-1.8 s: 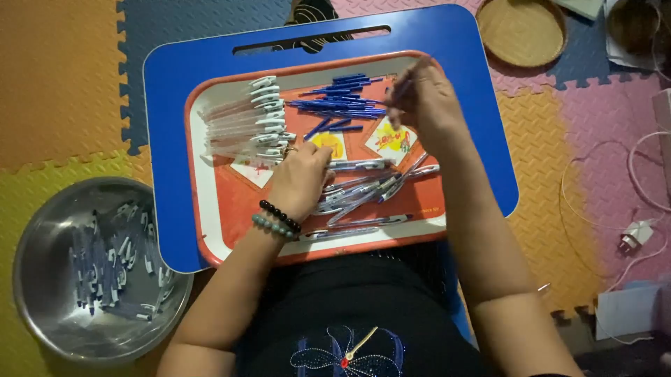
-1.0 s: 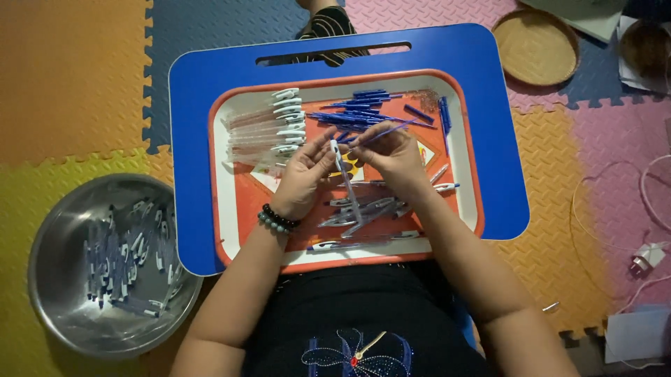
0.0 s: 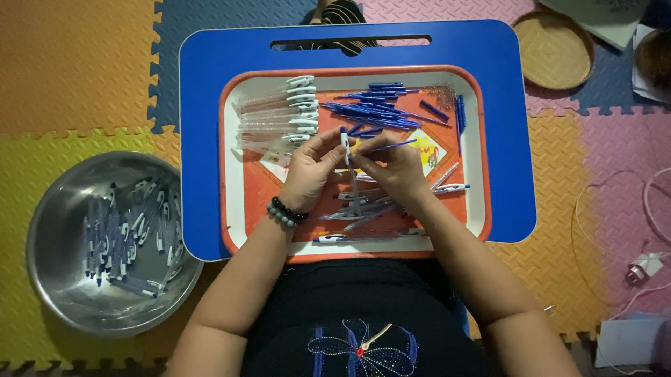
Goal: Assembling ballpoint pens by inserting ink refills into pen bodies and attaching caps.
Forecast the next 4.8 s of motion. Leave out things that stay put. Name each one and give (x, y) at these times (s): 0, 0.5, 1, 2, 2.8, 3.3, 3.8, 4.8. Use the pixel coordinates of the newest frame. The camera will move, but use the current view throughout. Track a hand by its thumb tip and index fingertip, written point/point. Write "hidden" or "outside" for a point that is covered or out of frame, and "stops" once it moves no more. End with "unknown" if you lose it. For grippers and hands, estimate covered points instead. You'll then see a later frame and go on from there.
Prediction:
clear pen with white clip: (350, 171) (349, 169) (352, 170) (351, 201) (338, 168) (330, 178) (298, 157) (287, 168)
thin blue rod: (387, 147) (382, 163) (395, 102) hidden hidden (373, 122) (461, 68) hidden
bunch of blue plastic tubes: (460, 113) (460, 113) (460, 113) (460, 113) (460, 113) (460, 113) (457, 108) (452, 100)
left hand: (341, 146)/(342, 127) (342, 145)/(339, 127) (345, 146)/(345, 125) (360, 176)/(367, 152) (346, 143)/(346, 140) (347, 148)/(347, 143) (308, 159)/(308, 144) (287, 176)/(293, 167)
right hand: (352, 158)/(359, 147) (350, 156)/(354, 155) (391, 127)/(392, 92) (423, 94)/(413, 95) (358, 139)/(354, 143) (366, 128)/(360, 134) (469, 64)/(467, 62) (446, 111)/(464, 112)

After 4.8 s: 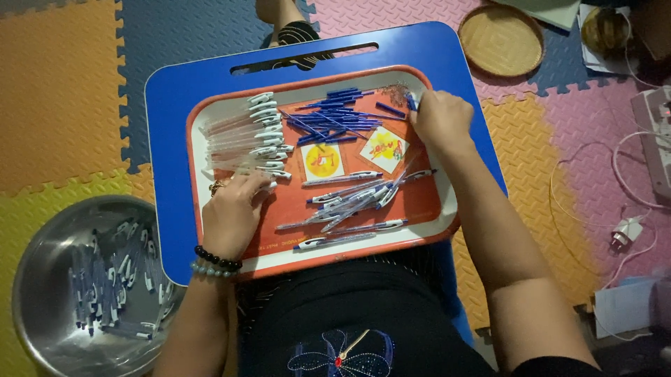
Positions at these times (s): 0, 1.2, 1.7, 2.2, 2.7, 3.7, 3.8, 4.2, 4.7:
clear pen with white clip: (260, 185) (260, 190) (254, 182) (241, 192) stops
clear pen with white clip: (343, 178) (343, 178) (343, 178) (362, 181) (328, 176) stops
thin blue rod: hidden hidden hidden (388, 107) (390, 107) (358, 148) (358, 149) (359, 153) (361, 146)
bunch of blue plastic tubes: (411, 103) (356, 104) stops
short blue plastic tube: (390, 110) (390, 110) (369, 91) stops
left hand: (263, 193)/(268, 184) (250, 199)/(267, 189) (261, 187)/(267, 177) (358, 190)/(353, 183) (320, 157)/(328, 145) (320, 170)/(313, 139) stops
right hand: (411, 114)/(428, 112) (386, 115)/(386, 110) (389, 107)/(390, 104) (386, 98)/(374, 112) (362, 113)/(364, 109) (324, 159)/(332, 148) (323, 161)/(332, 150) (323, 159)/(332, 151) (341, 146)/(335, 139)

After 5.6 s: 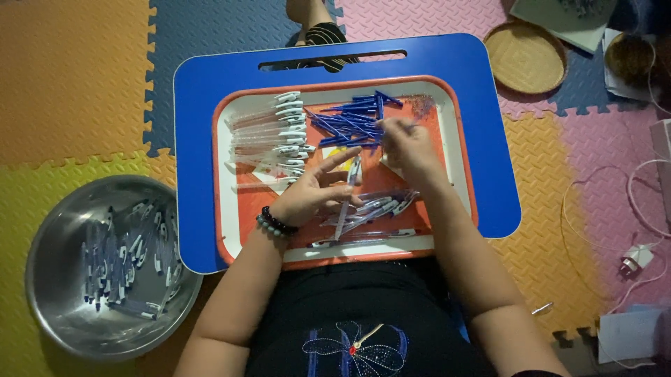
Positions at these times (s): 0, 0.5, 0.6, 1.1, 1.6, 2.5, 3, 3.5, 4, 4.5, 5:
clear pen with white clip: (347, 197) (328, 181) (326, 180) (320, 172) (313, 181) (277, 168) (275, 153) (275, 153) (275, 153) hidden hidden
clear pen with white clip: hidden hidden hidden hidden hidden (364, 195) (364, 195) (381, 193) (341, 165) stops
thin blue rod: (404, 126) hidden hidden hidden hidden (467, 94) (468, 93) (469, 97) (398, 125) (377, 149) (374, 154)
left hand: (350, 189)/(356, 147) (336, 162)/(341, 153) (333, 160)/(338, 155) (328, 153)/(328, 160) (327, 157)/(326, 162) (286, 172)/(289, 165) (311, 186)/(319, 176) (369, 205)/(372, 203) (338, 156)/(341, 142) (340, 163)/(342, 144) (341, 164)/(339, 142)
right hand: (385, 120)/(384, 126) (359, 139)/(345, 148) (353, 148)/(345, 155) (351, 152)/(350, 155) (363, 138)/(355, 129) (458, 90)/(458, 89) (465, 89)/(457, 91) (463, 91)/(450, 94) (367, 135)/(374, 131) (344, 159)/(351, 148) (340, 158)/(350, 151)

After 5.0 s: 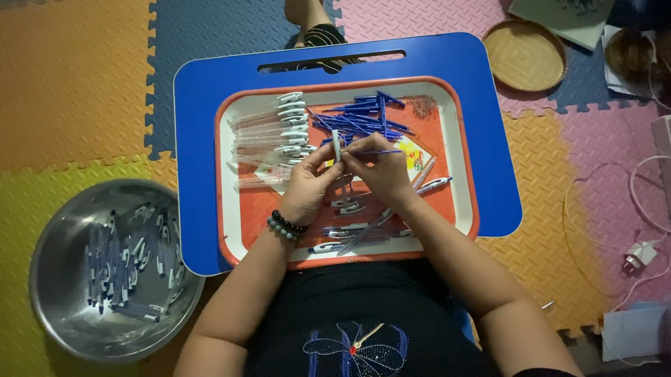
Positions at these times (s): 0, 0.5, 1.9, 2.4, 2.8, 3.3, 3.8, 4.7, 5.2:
clear pen with white clip: (340, 168) (340, 168) (340, 202) (342, 197) (336, 178) (321, 168) (300, 180) (265, 151) (276, 163)
thin blue rod: (374, 153) (375, 168) (469, 119) (419, 122) (392, 129) (371, 146) (418, 113) (453, 103) (450, 99)
blue ink refill: hidden hidden (399, 132) (360, 165) stops
left hand: (341, 163)/(339, 141) (343, 162)/(341, 143) (343, 193)/(357, 155) (344, 188)/(352, 151) (336, 167)/(335, 133) (330, 153)/(338, 154) (302, 163)/(296, 127) (255, 153)/(223, 136) (350, 201)/(352, 190)
right hand: (340, 157)/(350, 150) (343, 156)/(345, 158) (445, 101)/(434, 105) (398, 111)/(393, 117) (367, 126)/(355, 131) (351, 150)/(342, 154) (381, 129)/(380, 125) (443, 98)/(425, 102) (449, 91)/(421, 108)

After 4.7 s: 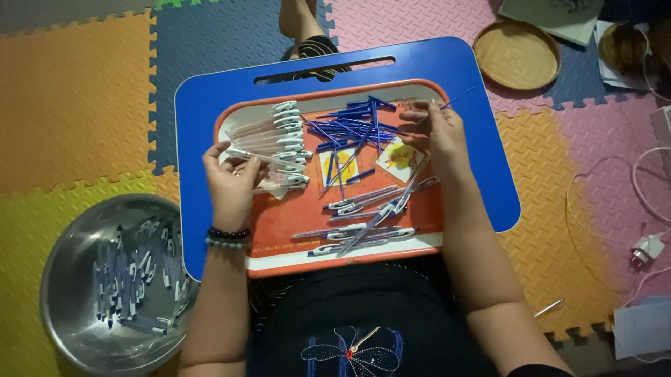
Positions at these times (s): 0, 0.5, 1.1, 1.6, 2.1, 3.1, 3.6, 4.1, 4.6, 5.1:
clear pen with white clip: (367, 229) (367, 229) (339, 177) (337, 176) (337, 177) (348, 195) (340, 201) (327, 192) (313, 193) (312, 168)
thin blue rod: (446, 105) (441, 101) (408, 123) (373, 157) (369, 165) (397, 140) (403, 136) (385, 149) stops
left hand: (253, 160)/(222, 145) (347, 204)/(349, 193) (338, 166)/(341, 150) (335, 170)/(335, 148) (338, 168)/(333, 151) (347, 188)/(353, 168) (339, 182)/(343, 156) (330, 173)/(337, 162) (322, 170)/(332, 163) (317, 163)/(327, 162)
right hand: (436, 100)/(418, 104) (440, 93)/(414, 110) (374, 132)/(377, 128) (339, 168)/(343, 156) (339, 167)/(345, 160) (359, 140)/(355, 144) (366, 135)/(364, 125) (359, 141)/(357, 148) (363, 139)/(359, 142) (361, 142)/(358, 149)

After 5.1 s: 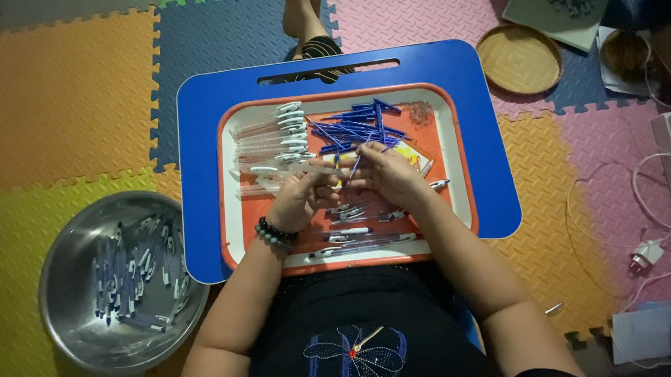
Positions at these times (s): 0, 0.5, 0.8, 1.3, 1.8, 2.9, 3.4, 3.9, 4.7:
clear pen with white clip: (315, 170) (312, 173) (271, 153) (268, 136) (267, 142) hidden hidden hidden hidden
clear pen with white clip: hidden hidden (365, 199) (365, 199) (365, 199) (357, 183) (333, 180) (338, 184) (339, 182)
thin blue rod: (386, 150) (388, 157) (432, 122) (423, 124) (401, 152) (444, 110) (386, 146) (377, 161) (374, 174)
left hand: (319, 164)/(330, 164) (319, 161)/(325, 160) (261, 140)/(256, 131) (268, 144)/(275, 135) (261, 141)/(240, 136) (359, 164)/(363, 155) (333, 172)/(324, 149) (340, 183)/(329, 149) (344, 178)/(327, 146)
right hand: (363, 144)/(360, 151) (354, 159)/(354, 157) (420, 108)/(423, 108) (414, 112)/(412, 109) (375, 139)/(374, 125) (434, 102)/(421, 110) (349, 157)/(356, 148) (341, 170)/(343, 160) (341, 176)/(346, 168)

